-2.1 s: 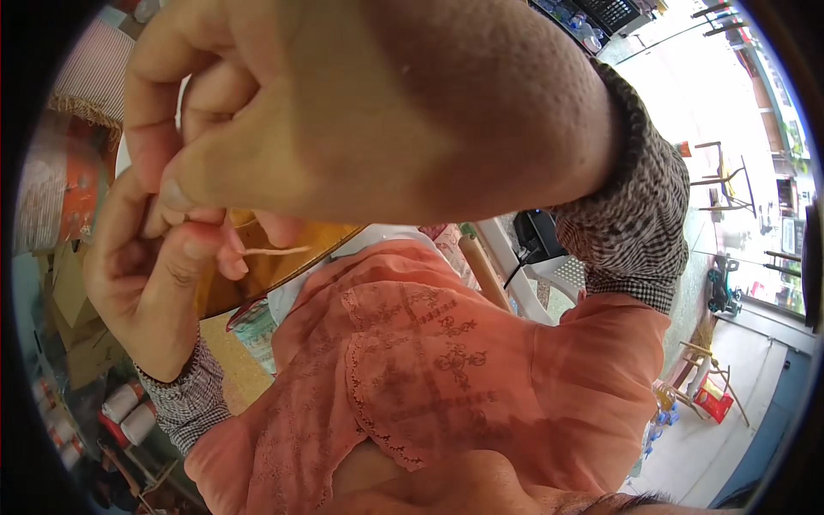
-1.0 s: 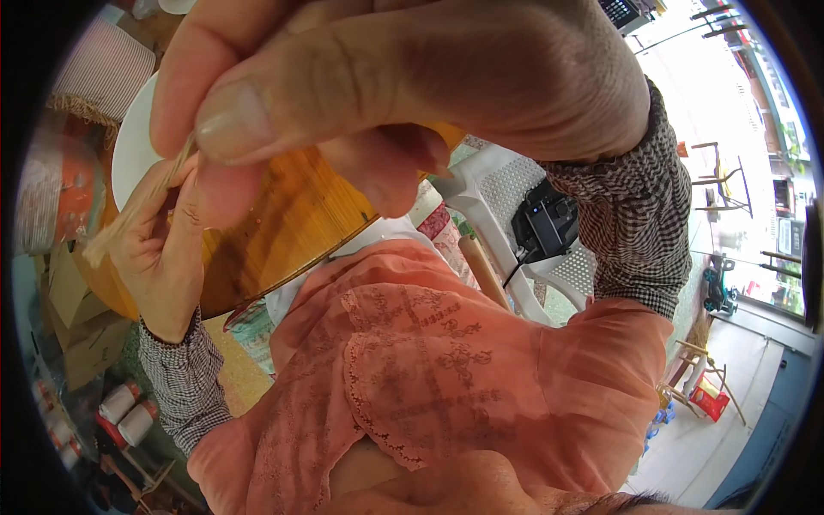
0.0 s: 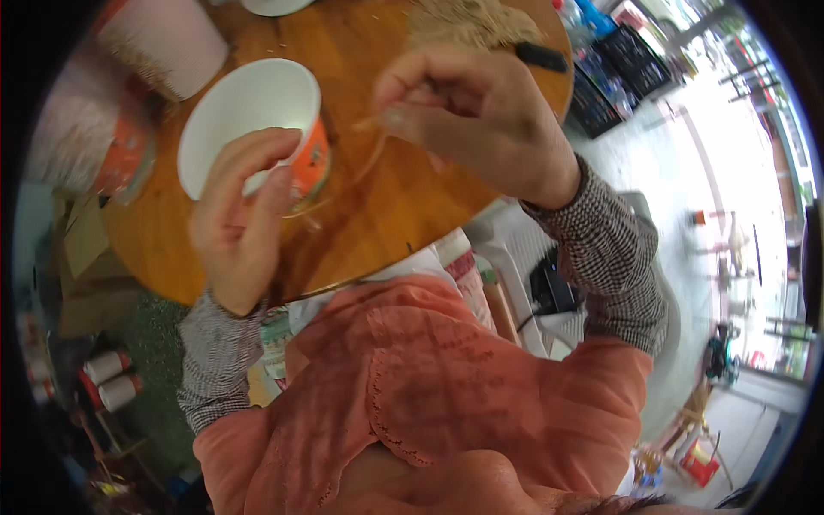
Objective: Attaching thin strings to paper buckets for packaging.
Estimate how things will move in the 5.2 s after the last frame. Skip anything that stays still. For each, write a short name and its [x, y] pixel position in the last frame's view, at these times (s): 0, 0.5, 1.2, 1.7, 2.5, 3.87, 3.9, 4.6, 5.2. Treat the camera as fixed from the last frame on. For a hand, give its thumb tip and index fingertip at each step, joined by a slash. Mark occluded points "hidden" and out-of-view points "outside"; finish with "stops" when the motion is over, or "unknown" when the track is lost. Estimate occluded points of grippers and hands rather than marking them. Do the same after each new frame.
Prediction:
orange printed paper bucket: [257, 131] [230, 128] [225, 67] [253, 74] [254, 70] [217, 93] [219, 91] [219, 91] [253, 88]
thin tan string: [360, 170] [328, 161] hidden hidden hidden [286, 116] [284, 114] [290, 123] [296, 80]
left hand: [284, 175]/[289, 143] [249, 169]/[245, 157] [228, 106]/[231, 101] [201, 118]/[210, 103] [215, 121]/[218, 109] [212, 123]/[215, 112] [218, 122]/[218, 111] [301, 156]/[298, 138] [259, 112]/[242, 88]
right hand: [385, 122]/[377, 108] [363, 80]/[363, 82] [246, 104]/[247, 97] [230, 119]/[235, 112] [241, 124]/[247, 115] [317, 51]/[315, 57] [318, 49]/[316, 56] [303, 42]/[297, 42] [324, 20]/[317, 19]

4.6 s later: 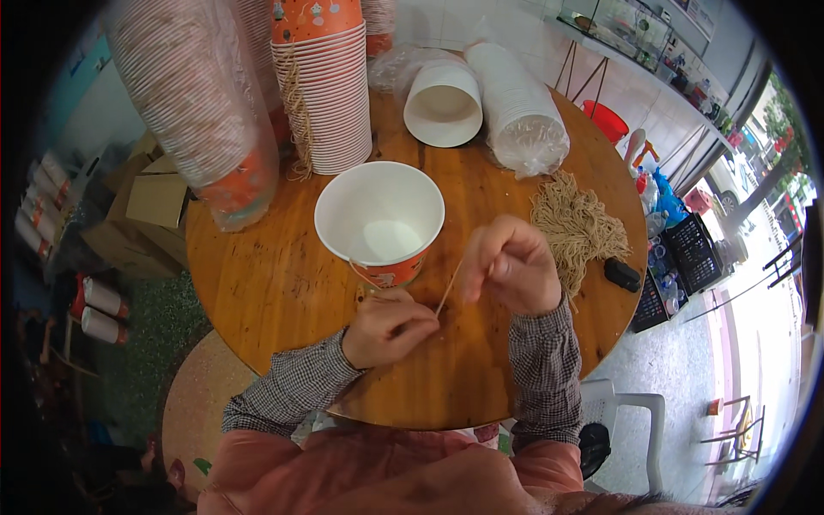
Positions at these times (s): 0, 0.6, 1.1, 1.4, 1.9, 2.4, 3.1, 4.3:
orange printed paper bucket: [382, 223] [410, 240] [386, 219] [389, 210] [381, 199] [388, 206] [403, 213] [390, 216]
thin tan string: [440, 306] [444, 250] [420, 190] [435, 197] [409, 195] [415, 201] [442, 200] [426, 206]
left hand: [425, 321]/[430, 306] [409, 268]/[406, 240] [423, 265]/[413, 237] [378, 242]/[385, 229] [375, 229]/[380, 212] [383, 235]/[386, 228] [391, 233]/[395, 224] [396, 246]/[401, 235]
right hand: [493, 265]/[488, 260] [488, 208]/[482, 203] [520, 209]/[514, 204] [488, 225]/[485, 221] [436, 251]/[438, 248] [402, 279]/[406, 273] [498, 222]/[494, 218] [391, 300]/[394, 298]

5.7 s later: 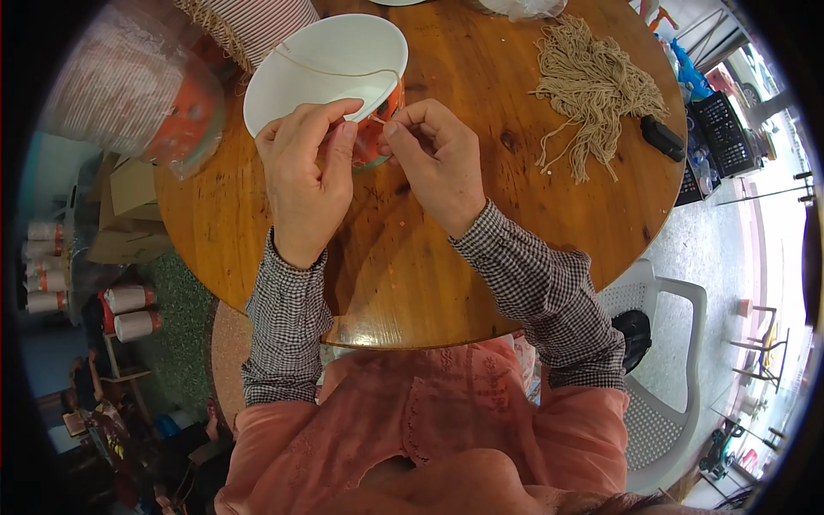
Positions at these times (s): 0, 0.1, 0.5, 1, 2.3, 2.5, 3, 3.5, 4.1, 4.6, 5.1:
orange printed paper bucket: [332, 84] [333, 84] [333, 81] [341, 79] [405, 59] [399, 68] [408, 71] [396, 60] [383, 59] [381, 55] [384, 74]
thin tan string: [373, 73] [374, 73] [373, 83] [365, 69] [418, 66] [415, 67] [413, 76] [401, 81] [385, 77] [379, 68] [394, 83]
left hand: [352, 123]/[359, 105] [352, 124]/[359, 105] [352, 142]/[360, 130] [366, 136]/[367, 128] [393, 137]/[399, 126] [386, 126]/[398, 127] [413, 151]/[425, 153] [396, 140]/[409, 145] [396, 138]/[404, 138] [376, 127]/[379, 127] [392, 136]/[404, 143]
right hand: [391, 129]/[396, 130] [390, 130]/[395, 129] [386, 138]/[388, 136] [420, 113]/[422, 103] [406, 137]/[401, 127] [421, 132]/[417, 114] [428, 127]/[425, 109] [424, 139]/[415, 119] [422, 133]/[418, 124] [424, 129]/[422, 122] [408, 137]/[405, 128]

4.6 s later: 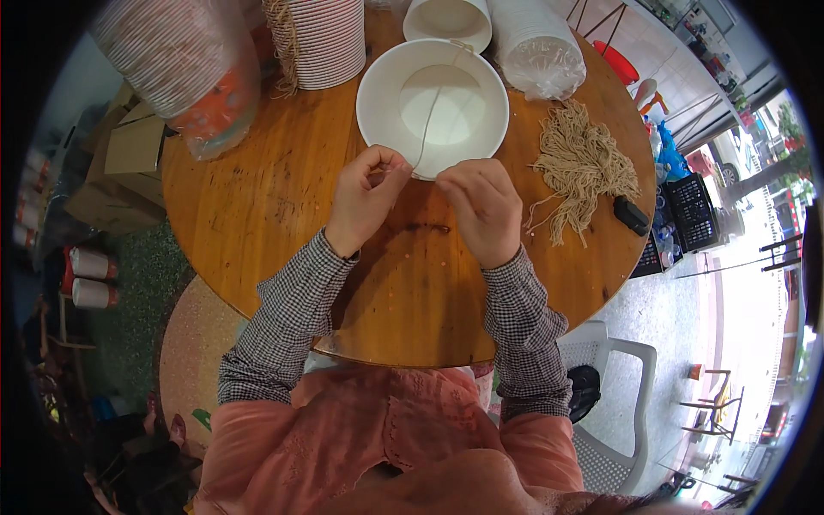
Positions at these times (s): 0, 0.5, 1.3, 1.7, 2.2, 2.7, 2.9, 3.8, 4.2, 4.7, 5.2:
orange printed paper bucket: [433, 109] [429, 126] [438, 130] [436, 128] [446, 132] [441, 131] [446, 132] [430, 132] [427, 132] [433, 132] [438, 132]
thin tan string: [427, 120] [436, 136] [466, 157] [454, 151] [478, 160] [469, 160] [465, 167] [449, 163] [436, 165] [448, 169] [453, 171]
left hand: [408, 168]/[411, 168] [423, 179]/[429, 187] [417, 184]/[421, 185] [412, 178]/[412, 177] [415, 182]/[415, 181] [415, 179]/[422, 184] [418, 180]/[426, 188] [429, 194]/[434, 191] [409, 194]/[406, 188] [413, 206]/[412, 202] [418, 214]/[419, 213]
right hand: [452, 180]/[453, 174] [435, 183]/[435, 175] [432, 189]/[430, 188] [425, 188]/[427, 191] [432, 185]/[431, 187] [434, 183]/[431, 182] [434, 181]/[434, 177] [443, 197]/[443, 192] [437, 193]/[436, 193] [438, 195]/[439, 192] [443, 195]/[443, 192]

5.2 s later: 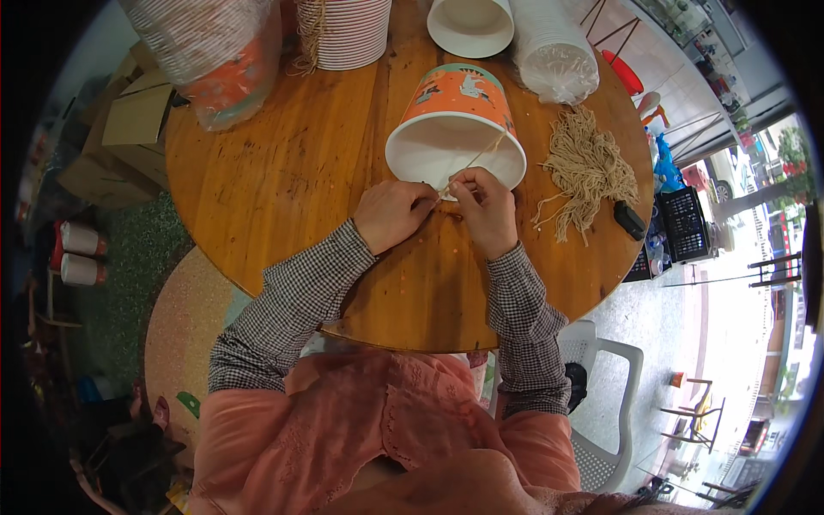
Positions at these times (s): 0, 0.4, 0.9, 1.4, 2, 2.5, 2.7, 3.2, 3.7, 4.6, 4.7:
orange printed paper bucket: [457, 124] [455, 124] [451, 122] [448, 122] [442, 218] [472, 196] [472, 195] [472, 194] [463, 172] [451, 129] [481, 96]
thin tan string: [469, 162] [468, 163] [454, 163] [451, 162] [475, 146] [521, 180] [502, 216] [548, 187] [510, 251] [440, 176] [433, 127]
left hand: [432, 201]/[432, 201] [431, 205]/[431, 204] [425, 196]/[427, 184] [440, 191]/[438, 187] [473, 138]/[462, 149] [433, 227]/[423, 224] [444, 224]/[436, 218] [437, 231]/[431, 224] [426, 227]/[443, 223] [403, 173]/[401, 161] [409, 134]/[411, 131]
right hand: [457, 184]/[457, 182] [457, 185]/[458, 183] [460, 181]/[462, 182] [452, 186]/[452, 184] [485, 124]/[490, 100] [576, 140]/[579, 126] [535, 170]/[533, 152] [466, 226]/[464, 221] [521, 273]/[519, 248] [488, 213]/[486, 195] [490, 187]/[501, 166]

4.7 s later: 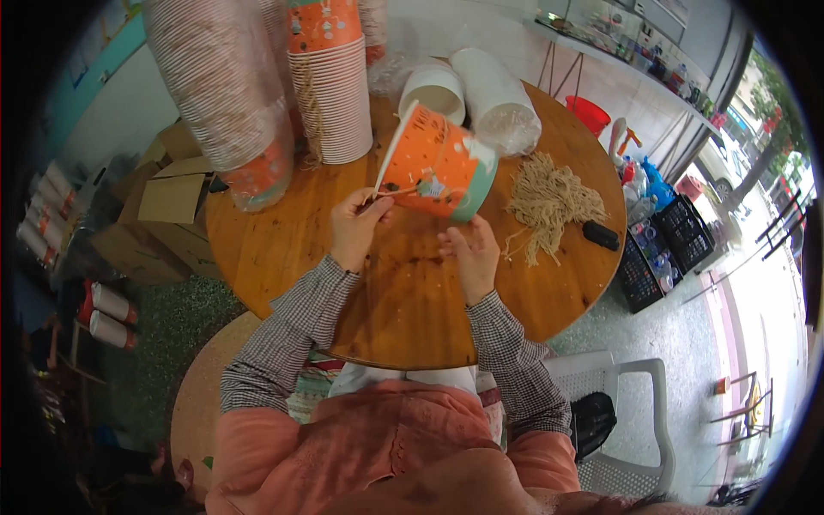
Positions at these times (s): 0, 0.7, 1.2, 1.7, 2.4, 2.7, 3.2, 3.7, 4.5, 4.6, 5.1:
orange printed paper bucket: [435, 164] outside [320, 3] [321, 10] [319, 23] [315, 28] [319, 39] [294, 46] stops
tall stack of orange paper buckets with strings: [330, 84] [330, 84] [330, 84] [330, 84] [330, 84] [330, 84] [325, 96] [307, 114] [304, 104] stops
short stack of white-rimmed paper buckets: [431, 88] [431, 88] [431, 88] [431, 88] [431, 88] [431, 88] [431, 88] [431, 88] [428, 104] [423, 107] [424, 112]
left hand: [386, 200]/[388, 197] [404, 233]/[406, 231] [417, 247]/[418, 243] [419, 250]/[420, 247] [418, 252]/[420, 248] [356, 185]/[353, 176] [293, 134]/[301, 138] [280, 175]/[281, 180] [398, 183]/[391, 171] [400, 178]/[392, 164] [379, 139]/[372, 140]
right hand: [454, 229]/[461, 213] outside outside outside outside [360, 34]/[373, 24] [372, 117]/[365, 120] [371, 152]/[366, 152] [455, 110]/[467, 96] [453, 93]/[468, 81] [424, 80]/[442, 72]

